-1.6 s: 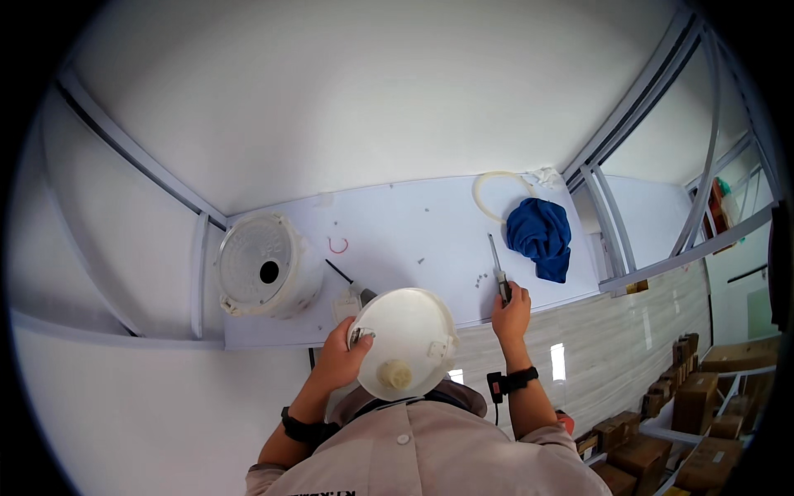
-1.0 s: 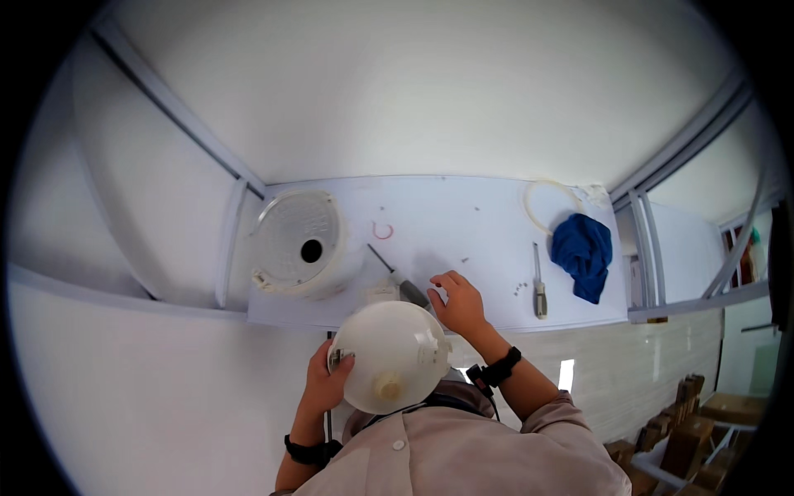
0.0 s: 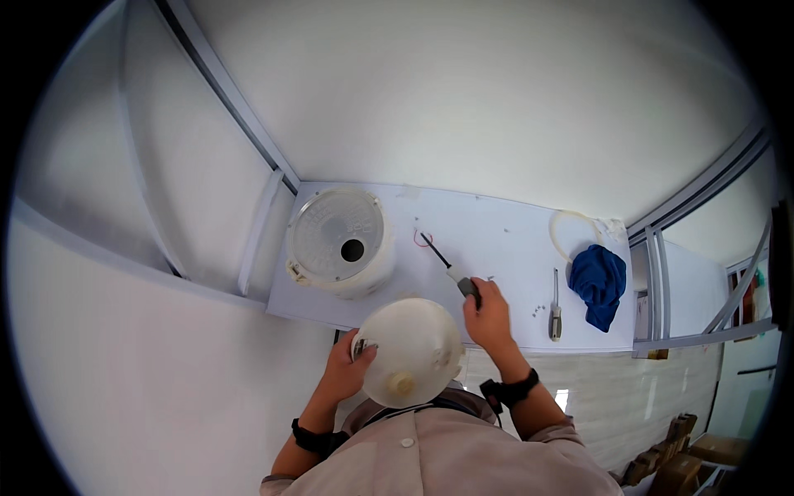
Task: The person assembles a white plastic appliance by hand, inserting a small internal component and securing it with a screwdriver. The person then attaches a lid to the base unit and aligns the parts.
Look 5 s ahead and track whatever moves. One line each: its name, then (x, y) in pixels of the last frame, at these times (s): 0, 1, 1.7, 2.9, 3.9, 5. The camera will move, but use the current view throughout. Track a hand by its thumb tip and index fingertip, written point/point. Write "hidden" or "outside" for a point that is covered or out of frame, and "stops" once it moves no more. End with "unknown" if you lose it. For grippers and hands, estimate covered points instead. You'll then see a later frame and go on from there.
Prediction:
round white plastic lid: (408, 352) (450, 332) (442, 337) (442, 333) (449, 338) (446, 340)
gray-handled screwdriver with black shaft: (458, 277) (509, 364) (500, 368) (501, 362) (514, 356) (503, 353)
left hand: (373, 347)/(375, 334) (422, 325)/(418, 306) (419, 332)/(413, 315) (419, 328)/(416, 310) (427, 331)/(426, 308) (426, 329)/(425, 310)
right hand: (470, 297)/(472, 279) (521, 386)/(517, 364) (515, 388)/(509, 371) (517, 383)/(507, 372) (521, 369)/(539, 343) (519, 368)/(535, 339)

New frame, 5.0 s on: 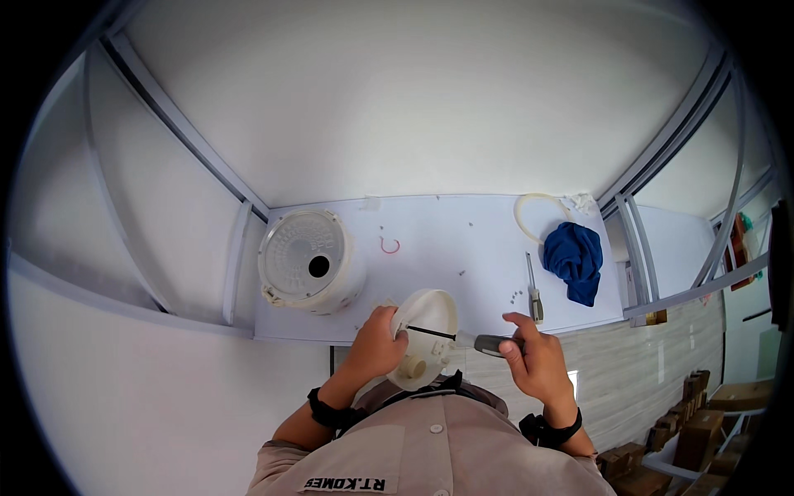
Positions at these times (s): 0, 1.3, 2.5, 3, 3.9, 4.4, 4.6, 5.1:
round white plastic lid: (424, 339) (424, 337) (425, 298) (426, 288) (408, 317) (426, 321) (426, 327) (430, 331)
gray-handled screwdriver with black shaft: (466, 340) (463, 331) (492, 313) (500, 316) (489, 300) (487, 300) (486, 303) (467, 282)
left hand: (403, 331)/(399, 313) (403, 333)/(400, 313) (403, 303)/(399, 278) (405, 293)/(403, 268) (368, 308)/(372, 290) (387, 313)/(391, 297) (389, 318)/(393, 301) (395, 321)/(399, 305)
right hand: (497, 355)/(509, 324) (494, 352)/(506, 327) (507, 326)/(504, 316) (490, 346)/(493, 323) (485, 325)/(493, 305) (468, 321)/(471, 300) (474, 318)/(479, 299) (508, 306)/(510, 301)

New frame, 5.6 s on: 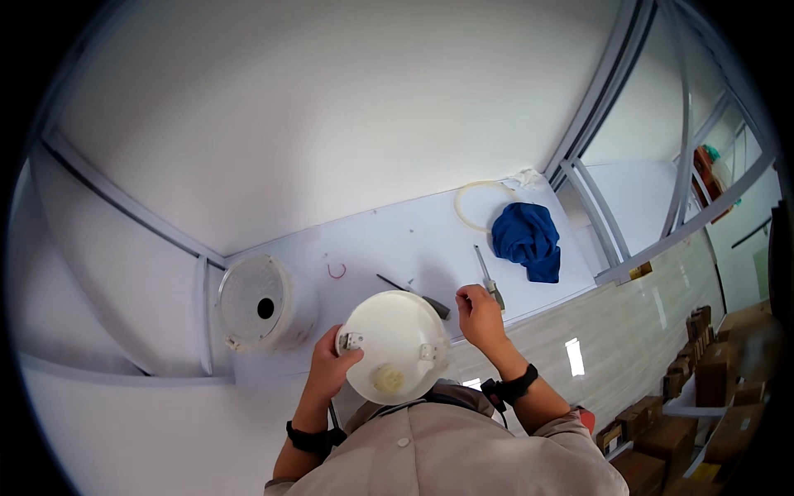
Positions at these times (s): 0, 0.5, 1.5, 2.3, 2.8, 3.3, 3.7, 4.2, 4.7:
round white plastic lid: (393, 347) (410, 345) (415, 350) (405, 365) (394, 366) (384, 365) (392, 365) stops
gray-handled screwdriver with black shaft: (417, 295) (417, 295) (417, 295) (417, 295) (417, 291) (424, 329) (416, 374) (418, 370) (407, 368)
small metal screw: (459, 295) (380, 336) (385, 342) hidden hidden hidden hidden hidden hidden
left hand: (360, 352)/(359, 330) (390, 360)/(383, 324) (387, 345)/(389, 328) (374, 359)/(374, 342) (359, 364)/(354, 340) (350, 365)/(340, 337) (360, 364)/(352, 334) (361, 363)/(354, 332) (368, 360)/(357, 328)
right hand: (459, 300)/(459, 296) (390, 342)/(385, 337) (394, 345)/(387, 339) (405, 335)/(402, 325) (433, 311)/(436, 293) (456, 345)/(451, 322) (458, 381)/(443, 361) (460, 378)/(443, 361) (443, 373)/(446, 339)

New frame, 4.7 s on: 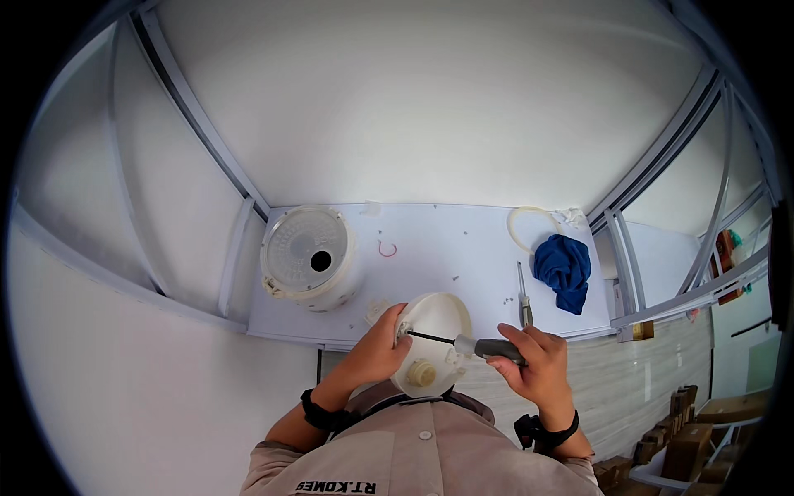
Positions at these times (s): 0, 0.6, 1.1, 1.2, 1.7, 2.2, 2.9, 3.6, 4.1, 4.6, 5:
round white plastic lid: (433, 345) (417, 340) (422, 342) (422, 341) (416, 342) (424, 342) (431, 339) (440, 329) (434, 328) (441, 329) (445, 302)
gray-handled screwdriver with black shaft: (465, 345) (462, 341) (476, 336) (476, 335) (467, 336) (482, 327) (490, 327) (510, 324) (504, 326) (512, 333) (508, 327)
left hand: (408, 338)/(404, 305) (403, 336)/(398, 299) (410, 338)/(406, 299) (410, 337)/(406, 299) (405, 336)/(402, 302) (419, 337)/(411, 300) (423, 336)/(418, 298) (429, 323)/(422, 284) (431, 318)/(425, 284) (427, 302)/(437, 279) (426, 292)/(435, 245)
right hand: (490, 359)/(503, 327) (491, 367)/(502, 325) (508, 338)/(515, 315) (508, 341)/(517, 315) (492, 353)/(504, 321) (506, 343)/(522, 308) (508, 352)/(520, 324) (522, 329)/(531, 317) (517, 338)/(524, 319) (524, 344)/(529, 325) (522, 362)/(549, 313)

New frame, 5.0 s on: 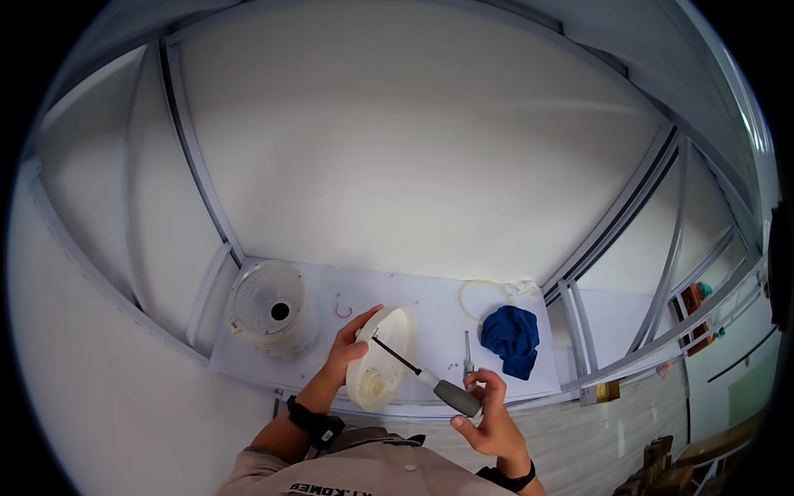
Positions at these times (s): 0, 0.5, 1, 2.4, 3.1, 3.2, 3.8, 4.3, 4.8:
round white plastic lid: (383, 358) (384, 381) (377, 393) (416, 396) (505, 408) (506, 407) (502, 405) (491, 389) (468, 395)
gray-handled screwdriver with black shaft: (429, 378) (440, 394) (437, 397) (479, 379) (558, 387) (558, 384) (550, 373) (547, 368) (529, 373)
small metal screw: hidden hidden hidden hidden hidden hidden hidden (473, 372) (452, 378)
left hand: (365, 347)/(380, 308) (375, 376)/(385, 333) (372, 389)/(380, 348) (371, 354)/(393, 358) (442, 380)/(434, 366) (443, 377)/(434, 365) (440, 360)/(438, 361) (468, 376)/(468, 372) (449, 386)/(448, 380)
right hand: (452, 415)/(477, 371) (472, 413)/(473, 392) (468, 406)/(465, 395) (452, 400)/(458, 388) (534, 405)/(539, 394) (535, 403)/(540, 392) (530, 396)/(536, 386) (523, 388)/(530, 380) (502, 393)/(511, 387)

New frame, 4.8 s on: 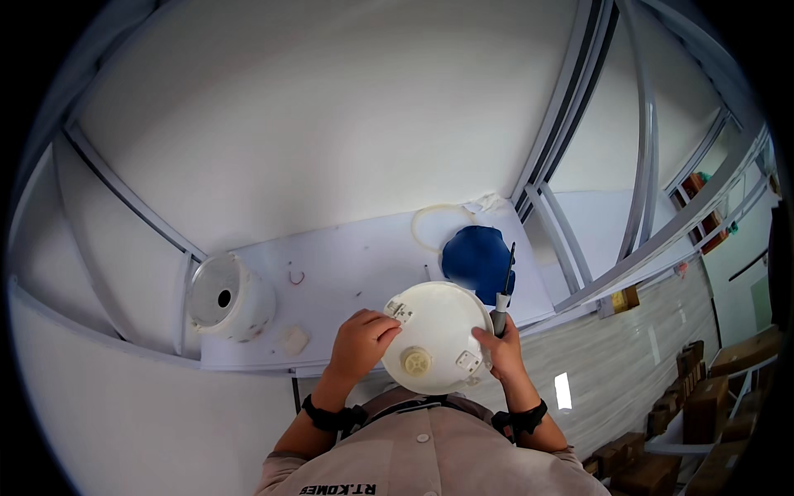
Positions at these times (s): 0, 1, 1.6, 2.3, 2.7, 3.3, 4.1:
round white plastic lid: (435, 337) (411, 350) (410, 347) (403, 346) (393, 346) (387, 348) (391, 353)
gray-handled screwdriver with black shaft: (502, 300) (476, 314) (473, 310) (461, 309) (447, 316) (418, 345) (388, 336)
small metal screw: (401, 324) (379, 333) (378, 327) (374, 327) (371, 328) stops
left hand: (399, 333)/(396, 326) (377, 340)/(374, 333) (374, 334)/(372, 328) (373, 332)/(371, 325) (369, 333)/(367, 327) stops
right hand: (474, 329)/(485, 320) (446, 342)/(460, 332) (446, 339)/(457, 327) (442, 337)/(452, 326) (460, 341)/(463, 319) (442, 364)/(444, 342) (421, 359)/(411, 331)

